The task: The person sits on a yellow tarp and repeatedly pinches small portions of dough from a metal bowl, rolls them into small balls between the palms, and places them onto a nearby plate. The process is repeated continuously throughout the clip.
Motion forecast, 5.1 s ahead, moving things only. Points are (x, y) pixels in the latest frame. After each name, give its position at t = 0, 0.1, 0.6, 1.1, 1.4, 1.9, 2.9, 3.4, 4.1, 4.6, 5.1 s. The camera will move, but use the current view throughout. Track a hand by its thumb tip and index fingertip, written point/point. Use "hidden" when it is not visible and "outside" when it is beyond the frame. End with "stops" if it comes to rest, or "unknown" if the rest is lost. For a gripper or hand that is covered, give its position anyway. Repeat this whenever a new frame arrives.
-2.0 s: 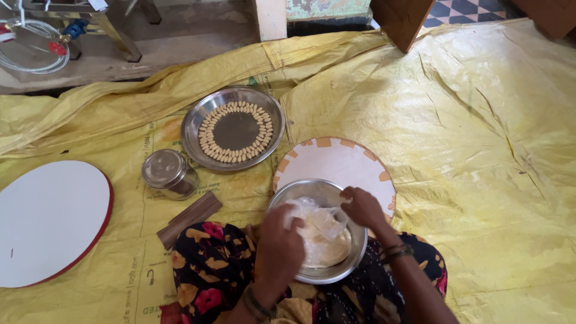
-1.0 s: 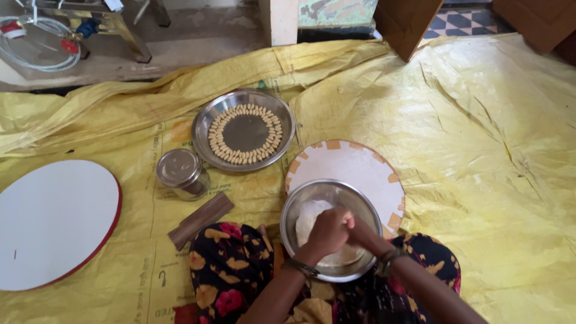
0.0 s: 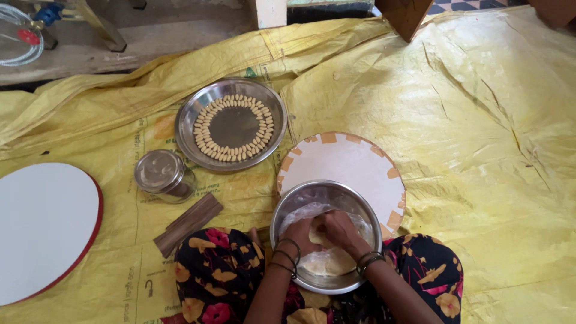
small dough ball: hidden hidden hidden hidden hidden (341, 208) (323, 208) (329, 211) (343, 199) (339, 202) (333, 203)
clear plastic wrap: (311, 234) (310, 235) (312, 242) (316, 247) (315, 245) (329, 244) (349, 234) stops
left hand: (323, 249)/(315, 216) (321, 251)/(313, 223) (328, 244)/(319, 219) (328, 238)/(323, 217) (326, 232)/(319, 227) (330, 226)/(321, 225) (323, 206)/(324, 201) (327, 210)/(326, 207) (326, 212)/(324, 210) (325, 199)/(326, 195) (332, 203)/(332, 205)
right hand: (319, 228)/(315, 227) (320, 228)/(316, 223) (323, 223)/(321, 218) (330, 229)/(323, 222) (330, 227)/(323, 219) (340, 208)/(338, 201) (327, 211)/(325, 204) (331, 213)/(332, 203) (350, 206)/(345, 196) (339, 206)/(336, 195) (336, 208)/(333, 195)

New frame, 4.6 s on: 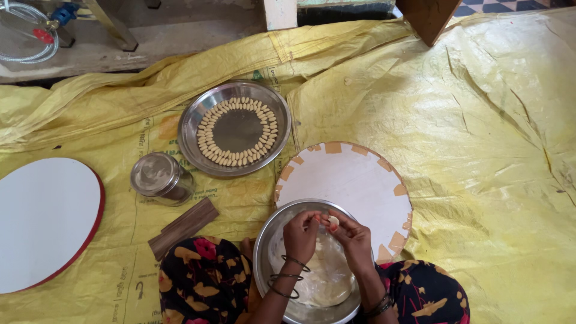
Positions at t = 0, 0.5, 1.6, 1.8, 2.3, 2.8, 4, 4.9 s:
left hand: (316, 217)/(318, 213) (326, 222)/(326, 223) (318, 232)/(320, 232) (320, 249)/(320, 251) (321, 235)/(320, 237) (284, 195)/(319, 185) (257, 193)/(300, 178) (267, 190)/(311, 180)
right hand: (332, 226)/(330, 213) (328, 228)/(326, 214) (338, 221)/(333, 214) (338, 222)/(333, 216) (337, 220)/(334, 215) (300, 247)/(307, 217) (265, 277)/(277, 229) (273, 274)/(284, 227)

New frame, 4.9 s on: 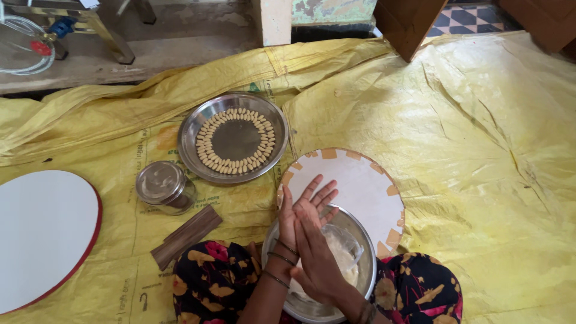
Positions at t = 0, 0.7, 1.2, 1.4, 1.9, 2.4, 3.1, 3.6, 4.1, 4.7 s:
clear plastic wrap: (343, 248) (343, 248) (343, 248) (343, 248) (343, 248) (333, 250) (317, 251) (311, 248) (313, 248) (318, 245)
left hand: (282, 186)/(322, 177) (277, 188)/(313, 179) (271, 192)/(307, 181) (270, 191)/(305, 180) (320, 202)/(323, 197) (318, 242)/(321, 225) (312, 252)/(313, 217) (308, 241)/(312, 212) (317, 240)/(314, 218) (315, 236)/(314, 226)
right hand: (294, 264)/(300, 221) (293, 261)/(299, 218) (297, 246)/(303, 211) (296, 249)/(294, 221) (352, 197)/(351, 192) (359, 191)/(354, 180) (323, 244)/(320, 232) (308, 238)/(306, 239) (315, 232)/(305, 225) (326, 210)/(323, 205)

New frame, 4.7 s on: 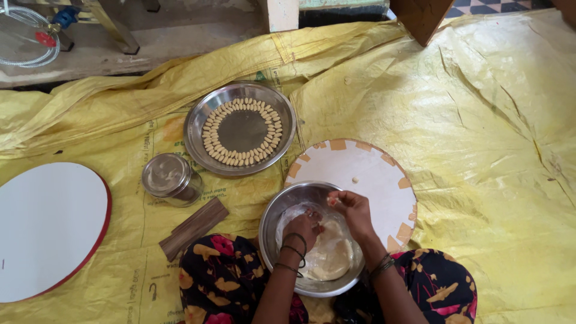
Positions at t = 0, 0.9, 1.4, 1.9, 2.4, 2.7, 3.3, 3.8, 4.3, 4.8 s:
clear plastic wrap: (321, 243) (330, 241) (331, 241) (331, 242) (331, 240) (332, 240) (333, 240) stops
left hand: (321, 230)/(320, 220) (324, 228)/(322, 220) (325, 227)/(323, 220) (324, 227)/(323, 219) (324, 227)/(324, 218) (325, 225)/(320, 216) (325, 226)/(324, 220) (321, 211)/(323, 204) (325, 206)/(327, 210) (324, 206)/(326, 210)

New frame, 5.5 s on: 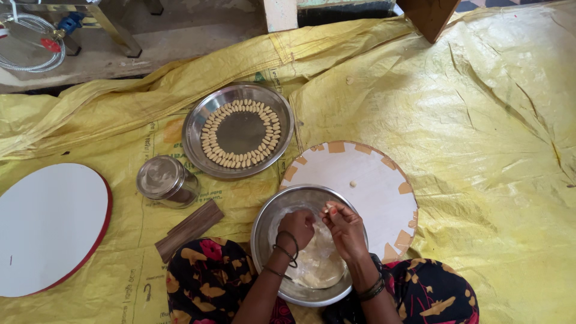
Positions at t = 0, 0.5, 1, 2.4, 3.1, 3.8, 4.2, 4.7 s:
small dough ball: (328, 208) (333, 214) (316, 219) hidden hidden hidden hidden (364, 188)
left hand: (310, 222)/(313, 221) (310, 232)/(307, 229) (308, 203)/(313, 214) (259, 193)/(298, 181) (250, 198)/(290, 182) (258, 193)/(294, 182) (258, 192)/(290, 183) (280, 189)/(289, 181)
right hand: (333, 210)/(328, 205) (327, 213)/(324, 209) (321, 219)/(318, 215) (273, 263)/(284, 222) (264, 265)/(278, 222) (269, 263)/(284, 221) (286, 245)/(278, 230) (363, 188)/(361, 182)

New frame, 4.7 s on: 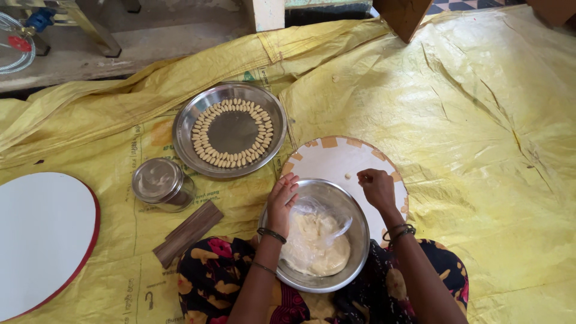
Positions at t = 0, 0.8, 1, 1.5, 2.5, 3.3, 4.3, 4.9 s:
small dough ball: (363, 178) (344, 174) stops
clear plastic wrap: (317, 236) (314, 249) (317, 249) (322, 246) (324, 237) (323, 237) (323, 235) (348, 234)
left hand: (286, 184)/(292, 176) (317, 236)/(311, 207) (319, 233)/(312, 212) (318, 227)/(310, 216) (320, 225)/(314, 210) (320, 223)/(314, 211) (318, 223)/(313, 209) (281, 181)/(314, 168)
right hand: (361, 178)/(358, 173) (311, 225)/(311, 221) (311, 225)/(311, 221) (316, 230)/(313, 222) (324, 202)/(320, 195) (328, 200)/(320, 193) (331, 198)/(321, 194) (305, 235)/(300, 208)

